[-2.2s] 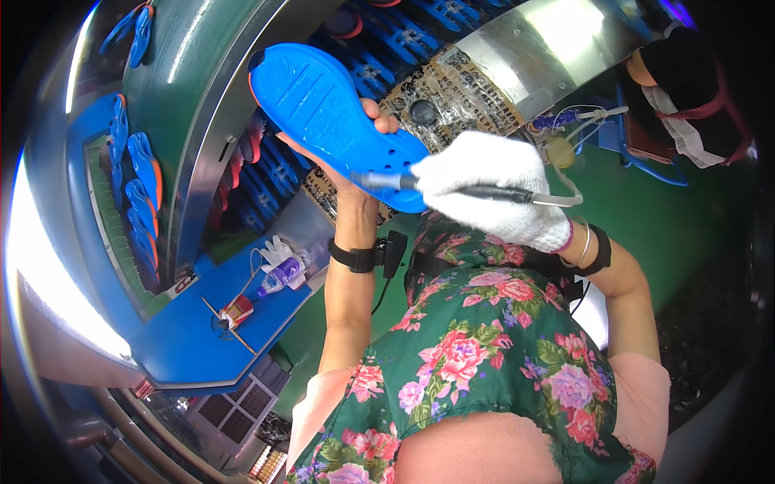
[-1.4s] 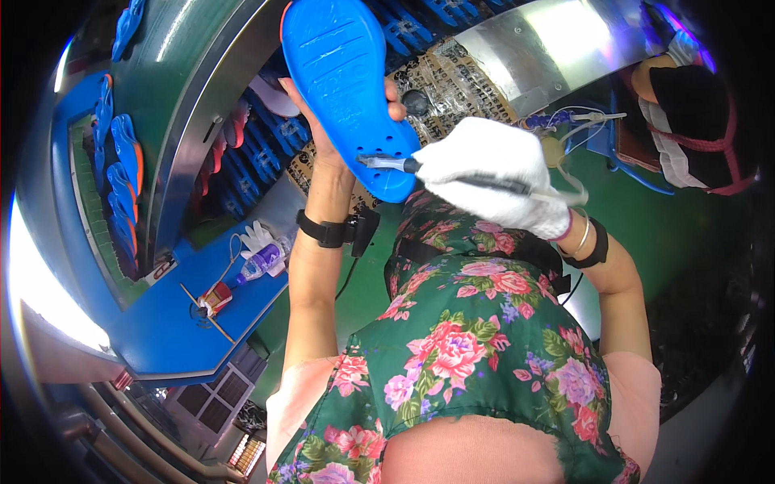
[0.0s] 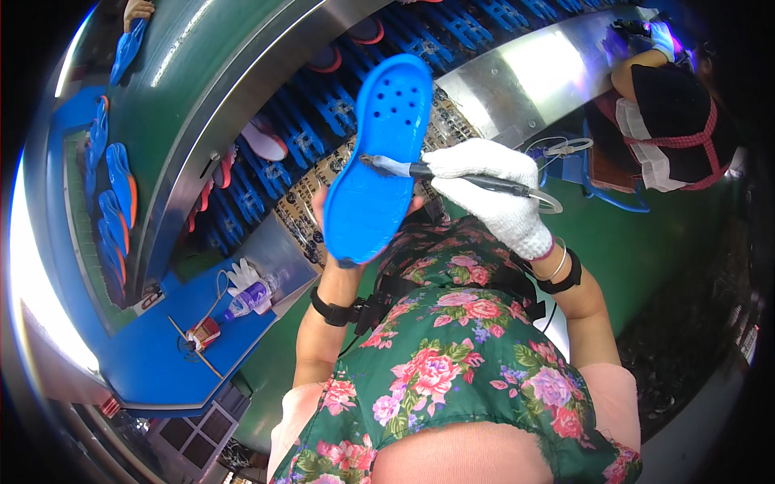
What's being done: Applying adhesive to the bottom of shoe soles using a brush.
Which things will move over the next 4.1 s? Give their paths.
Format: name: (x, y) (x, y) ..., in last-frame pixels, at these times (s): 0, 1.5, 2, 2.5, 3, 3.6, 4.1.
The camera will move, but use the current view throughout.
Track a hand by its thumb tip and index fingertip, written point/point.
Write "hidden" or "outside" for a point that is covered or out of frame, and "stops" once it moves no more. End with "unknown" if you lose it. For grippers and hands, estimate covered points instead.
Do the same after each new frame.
black-handled glue brush: (446, 175) (405, 194) (410, 202) (421, 204) (418, 217) (432, 189) (421, 202)
blue shoe sole with orange rim: (378, 163) (328, 123) (327, 124) (332, 125) (373, 133) (370, 124) (367, 143)
left hand: (303, 181)/(378, 151) (296, 151)/(373, 104) (283, 150)/(361, 103) (286, 153)/(369, 114) (317, 140)/(383, 120) (314, 137)/(388, 117) (319, 158)/(383, 139)
right hand: (440, 186)/(435, 165) (398, 202)/(391, 188) (400, 218)/(388, 211) (414, 215)/(406, 202) (422, 227)/(410, 222) (434, 195)/(427, 181) (415, 218)/(396, 216)

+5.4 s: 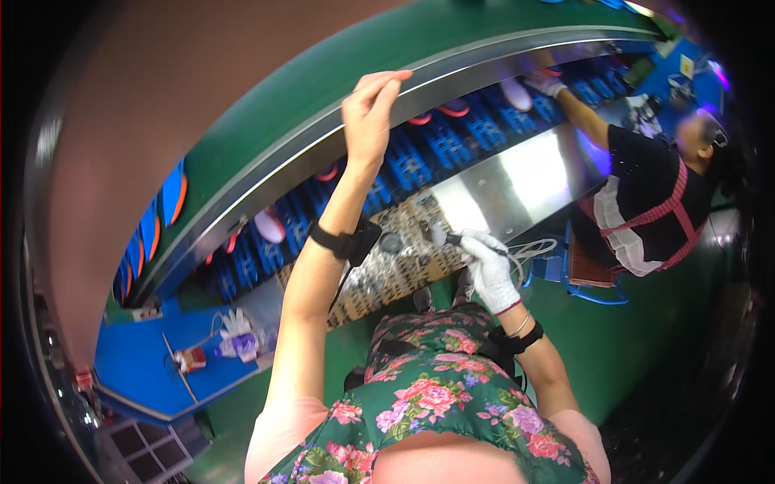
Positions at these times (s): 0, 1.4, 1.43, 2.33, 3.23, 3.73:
black-handled glue brush: (466, 243) (501, 213) (498, 211) (401, 231) (363, 258) (385, 279)
blue shoe sole with orange rim: hidden (354, 152) (361, 158) (383, 255) (356, 253) (353, 243)
left hand: (395, 80)/(408, 75) (366, 199)/(332, 172) (369, 200)/(342, 174) (321, 245)/(376, 215) (303, 248)/(350, 221) (293, 235)/(365, 211)
right hand: (467, 243)/(467, 234) (507, 214)/(508, 206) (504, 212)/(506, 203) (401, 244)/(394, 225) (369, 274)/(356, 258) (383, 287)/(374, 273)

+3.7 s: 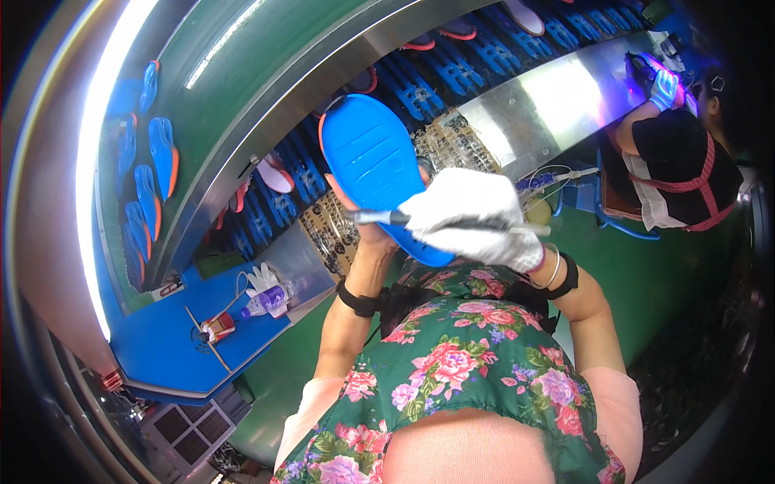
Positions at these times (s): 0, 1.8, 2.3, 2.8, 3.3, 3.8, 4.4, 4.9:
black-handled glue brush: (430, 220) (441, 261) (452, 252) (485, 196) (488, 209) (459, 170) (461, 185) (453, 197)
blue shoe sole with orange rim: (383, 179) (404, 183) (406, 179) (439, 187) (420, 173) (430, 177) (409, 155) (394, 138)
left hand: (315, 180)/(392, 142) (345, 140)/(425, 148) (363, 137)/(430, 151) (423, 186)/(446, 184) (374, 191)/(437, 153) (404, 190)/(441, 168) (387, 169)/(434, 142) (357, 155)/(426, 123)
right hand: (428, 228)/(417, 215) (444, 285)/(433, 281) (452, 257)/(446, 250) (471, 203)/(469, 190) (481, 216)/(483, 206) (461, 194)/(439, 173) (460, 195)/(459, 182) (447, 213)/(438, 202)

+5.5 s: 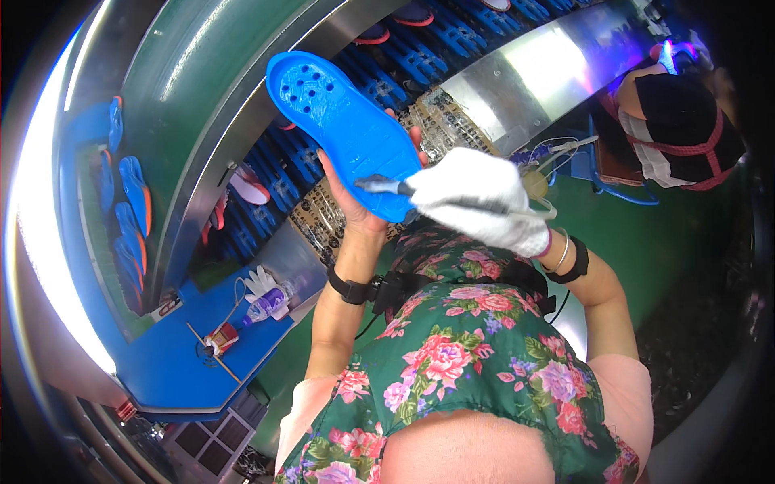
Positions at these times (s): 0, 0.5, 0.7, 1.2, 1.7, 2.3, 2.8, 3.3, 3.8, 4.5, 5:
black-handled glue brush: (430, 195) (433, 249) (439, 225) (439, 241) (468, 179) (471, 229) (476, 125) (478, 162) (501, 208) (458, 184) (465, 179)
blue shoe sole with orange rim: (351, 136) (366, 124) (386, 134) (414, 135) (411, 145) (400, 135) (428, 124) (418, 119) (371, 128) (166, 106) (169, 104)
left hand: (308, 155)/(381, 114) (315, 145)/(401, 117) (331, 140)/(414, 124) (355, 133)/(428, 131) (363, 145)/(426, 137) (357, 139)/(421, 123) (385, 141)/(434, 126) (380, 135)/(431, 112) (319, 155)/(413, 118) (166, 151)/(185, 104) (200, 115)/(144, 128)
right hand: (430, 209)/(423, 191) (433, 263)/(419, 257) (435, 238)/(427, 230) (444, 256)/(435, 251) (465, 190)/(461, 176) (463, 235)/(458, 220) (475, 143)/(470, 127) (479, 178)/(478, 164) (518, 218)/(512, 203) (465, 185)/(454, 171) (470, 181)/(461, 168)

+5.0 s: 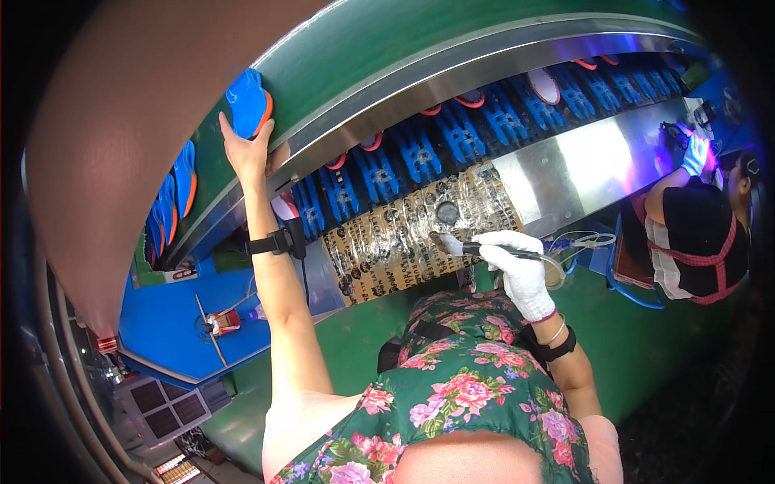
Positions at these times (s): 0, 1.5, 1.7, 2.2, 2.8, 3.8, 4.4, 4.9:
black-handled glue brush: (482, 249) (576, 236) (567, 234) (505, 219) (449, 218) (412, 285) (435, 278) (448, 292)
blue shoe sole with orange rim: (248, 104) (233, 111) stops
blue shoe sole with orange rim: hidden outside outside (394, 215) (418, 236) (391, 224) (383, 200) (376, 190)
left hand: (271, 122)/(218, 114) outside outside (376, 242)/(403, 203) (353, 229)/(410, 194) (330, 227)/(403, 199) (322, 205)/(409, 183) (307, 193)/(390, 168)
right hand: (485, 252)/(481, 239) (572, 239)/(568, 228) (561, 238)/(557, 227) (509, 230)/(500, 208) (449, 234)/(442, 211) (412, 300)/(400, 288) (431, 298)/(422, 288) (447, 302)/(448, 299)

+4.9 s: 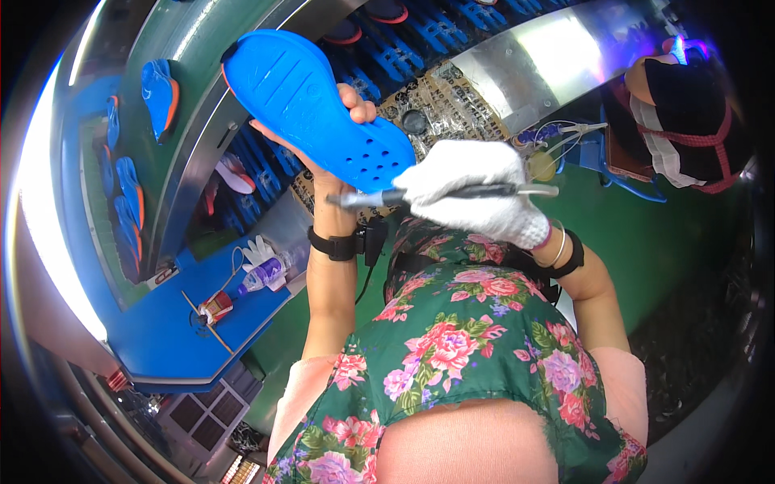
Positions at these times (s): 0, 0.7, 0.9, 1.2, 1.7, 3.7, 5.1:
black-handled glue brush: (418, 195) (425, 214) (440, 227) (443, 228) (477, 142) (431, 122) (441, 172)
blue shoe sole with orange rim: (315, 115) (370, 107) (393, 112) (415, 124) (410, 133) (365, 110) (370, 90)
left hand: (245, 144)/(321, 86) (267, 83)/(401, 58) (299, 72)/(425, 69) (361, 63)/(446, 98) (379, 106)/(424, 100) (334, 126)/(399, 90) (315, 117)/(401, 84)
right hand: (421, 208)/(421, 202) (428, 226)/(416, 221) (450, 241)/(437, 232) (451, 242)/(435, 237) (472, 154)/(467, 132) (429, 147)/(419, 126) (438, 192)/(429, 177)

